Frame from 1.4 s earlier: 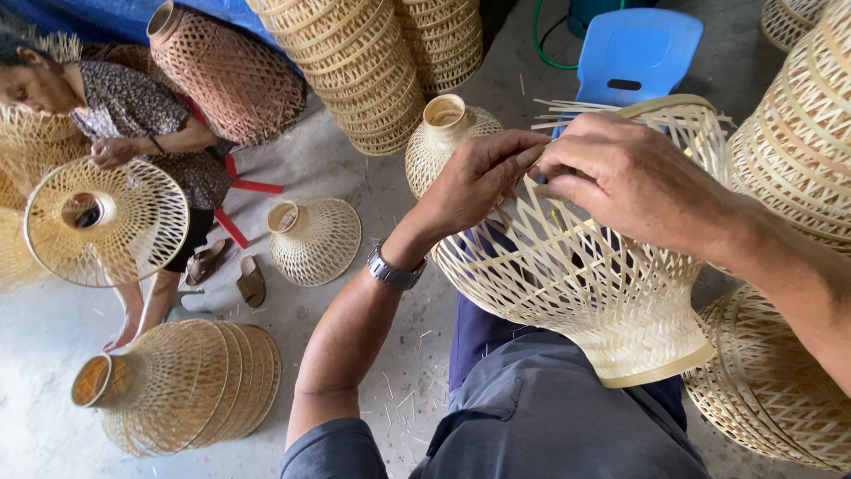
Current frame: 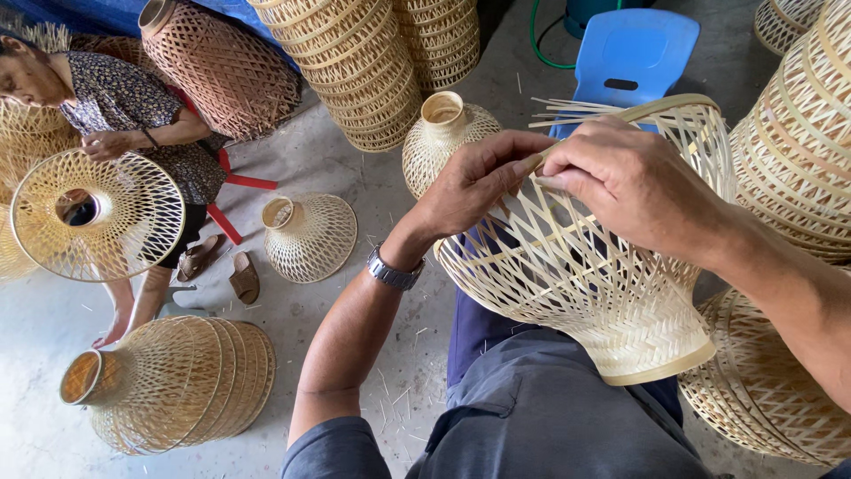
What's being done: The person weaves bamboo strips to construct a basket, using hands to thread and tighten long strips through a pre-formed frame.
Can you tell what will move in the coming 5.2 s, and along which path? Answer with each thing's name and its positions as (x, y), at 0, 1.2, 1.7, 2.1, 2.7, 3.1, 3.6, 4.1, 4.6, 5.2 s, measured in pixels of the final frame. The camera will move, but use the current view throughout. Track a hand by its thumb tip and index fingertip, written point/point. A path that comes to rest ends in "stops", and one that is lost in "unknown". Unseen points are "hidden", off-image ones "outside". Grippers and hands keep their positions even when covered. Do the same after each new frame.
open-weave bamboo basket with narrow neck: (594, 250) (591, 250) (591, 250) (591, 251) (590, 249) (589, 249) (594, 246) (597, 245) (600, 242) (595, 232)
left hand: (530, 168)/(551, 141) (527, 186)/(555, 146) (530, 186)/(559, 147) (530, 188)/(558, 148) (533, 188)/(559, 150) (530, 179)/(557, 149) (544, 172)/(556, 152) (546, 171)/(561, 153) (546, 168)/(561, 156) (536, 161)/(549, 151)
right hand: (549, 183)/(553, 171) (574, 195)/(565, 172) (579, 199)/(568, 173) (581, 200)/(572, 173) (581, 195)/(562, 172) (577, 195)/(565, 174) (576, 199)/(569, 177) (574, 192)/(586, 190) (571, 188)/(583, 193) (562, 198)/(574, 176)

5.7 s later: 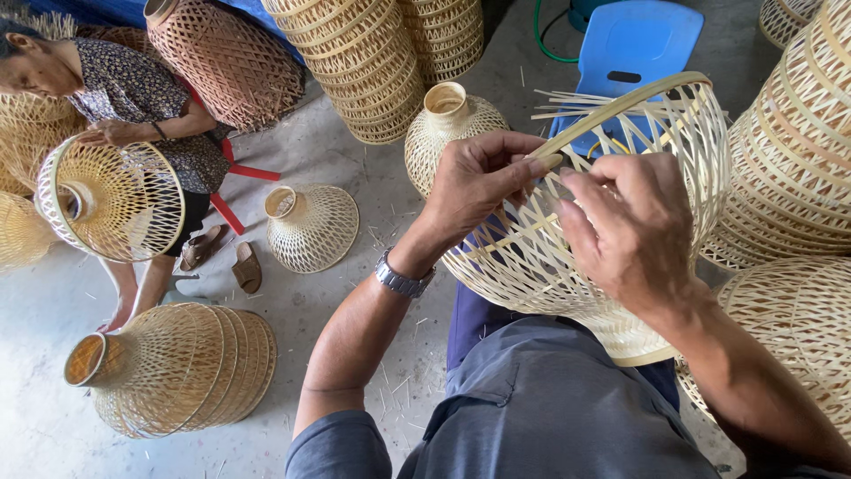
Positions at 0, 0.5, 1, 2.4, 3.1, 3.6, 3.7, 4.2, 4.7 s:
open-weave bamboo basket with narrow neck: (593, 224) (612, 130) (613, 94) (577, 80) (572, 76) (554, 66) (558, 66) (552, 67) (549, 71)
left hand: (538, 163)/(546, 146) (498, 128)/(496, 106) (440, 136)/(433, 109) (457, 119)/(460, 106) (449, 110)/(452, 96) (410, 105)/(414, 94) stops
right hand: (566, 203)/(571, 178) (653, 180)/(678, 142) (687, 181)/(724, 157) (561, 139)/(552, 124) (561, 141)/(549, 119) (577, 122)/(588, 98) (574, 127)/(585, 100) (563, 121)/(565, 108) (554, 138)/(550, 117)

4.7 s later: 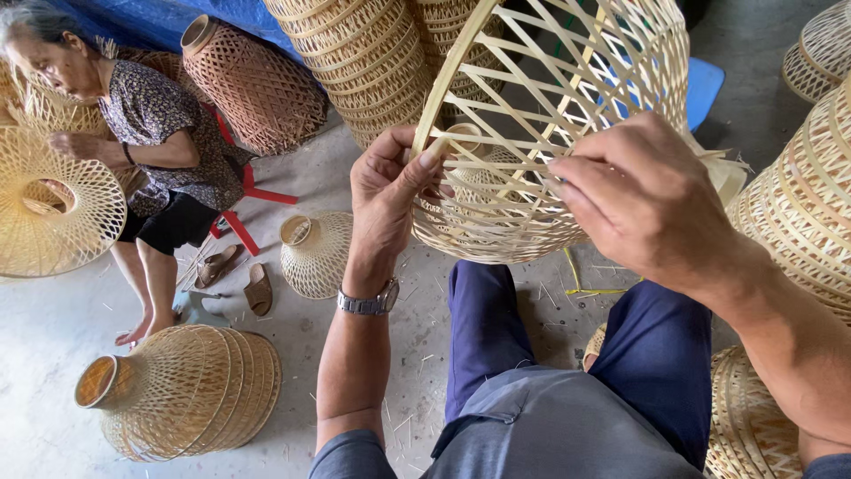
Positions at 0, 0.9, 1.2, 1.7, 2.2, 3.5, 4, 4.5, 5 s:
open-weave bamboo basket with narrow neck: (566, 128) (557, 137) (549, 137) (537, 131) (542, 147) (521, 247) (518, 243) stops
left hand: (430, 154)/(434, 138) (436, 156)/(437, 141) (440, 158)/(443, 144) (391, 149)/(394, 132) (391, 158)/(396, 143) (480, 256)/(488, 236) (486, 252)/(486, 242) (485, 245)/(490, 236) (488, 243)/(495, 235)
right hand: (569, 190)/(565, 172) (553, 171)/(552, 159) (545, 178)/(548, 169) (588, 199)/(603, 173) (582, 201)/(593, 177) (544, 268)/(535, 261) (546, 261)/(540, 265) (536, 251)/(542, 245) (527, 250)/(530, 238)

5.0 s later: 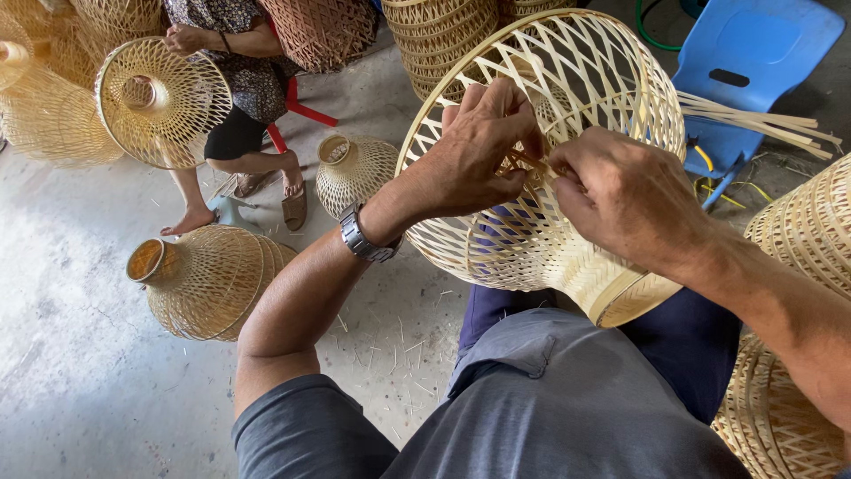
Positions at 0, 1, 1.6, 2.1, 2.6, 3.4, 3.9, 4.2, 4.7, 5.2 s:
left hand: (517, 170)/(525, 161) (517, 171)/(526, 149) (514, 176)/(524, 149) (514, 172)/(523, 151) (512, 173)/(518, 157) (527, 171)/(519, 154) (528, 172)/(524, 153) (539, 178)/(530, 159) (533, 182)/(524, 159) (533, 189)/(518, 157)
right hand: (557, 179)/(562, 168) (550, 182)/(555, 177) (562, 181)/(564, 175) (546, 180)/(551, 182) (577, 196)/(588, 175) (568, 183)/(571, 173) (565, 193)/(572, 179) (567, 190)/(573, 182) (569, 193)/(573, 185) (570, 204)/(576, 185)

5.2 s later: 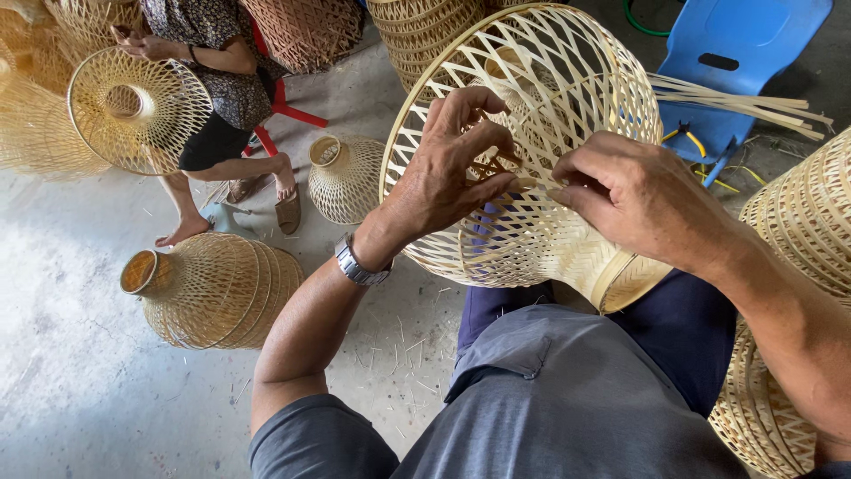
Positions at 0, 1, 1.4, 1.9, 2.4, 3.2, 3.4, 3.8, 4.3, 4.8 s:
left hand: (521, 189)/(504, 157) (482, 189)/(464, 145) (479, 191)/(460, 149) (419, 118)/(429, 115) (420, 122)/(435, 113) (432, 136)/(433, 105) (430, 139)/(432, 107) (436, 142)/(443, 120) (417, 140)/(426, 117) (425, 149)/(433, 119)
right hand: (559, 202)/(564, 182) (556, 210)/(559, 190) (557, 212)/(558, 193) (568, 211)/(568, 192) (516, 174)/(521, 167) (517, 174)/(522, 169) (519, 172)/(521, 164) (516, 178)/(517, 166) (576, 215)/(583, 195) (502, 221)/(494, 180)

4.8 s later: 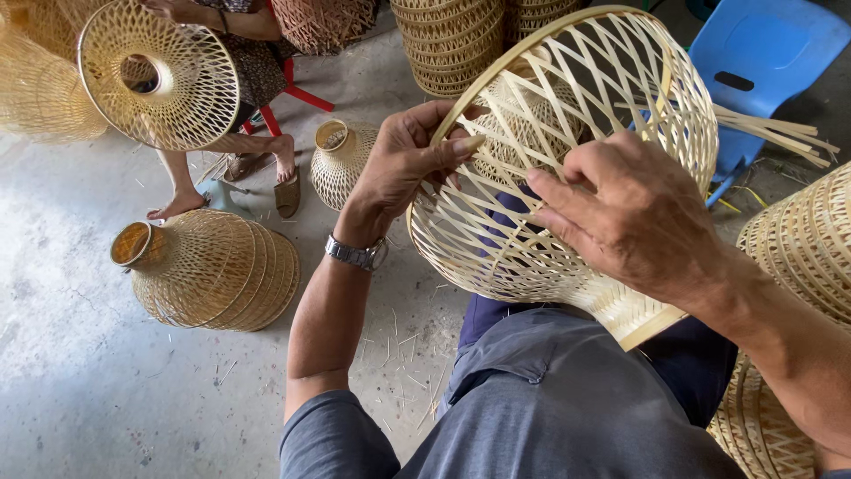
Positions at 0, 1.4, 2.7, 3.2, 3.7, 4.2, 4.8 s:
open-weave bamboo basket with narrow neck: (566, 173) (581, 184) (588, 186) (610, 97) (603, 77) stops
left hand: (468, 142)/(477, 112) (487, 152)/(487, 120) (489, 160)/(486, 132) (438, 114)/(428, 83) (434, 105)/(423, 75) stops
right hand: (540, 224)/(538, 181) (542, 200)/(544, 180) (572, 213)/(568, 190) (733, 150)/(770, 108) (662, 152)/(685, 113) (661, 144)/(679, 129) (674, 118)/(687, 111)

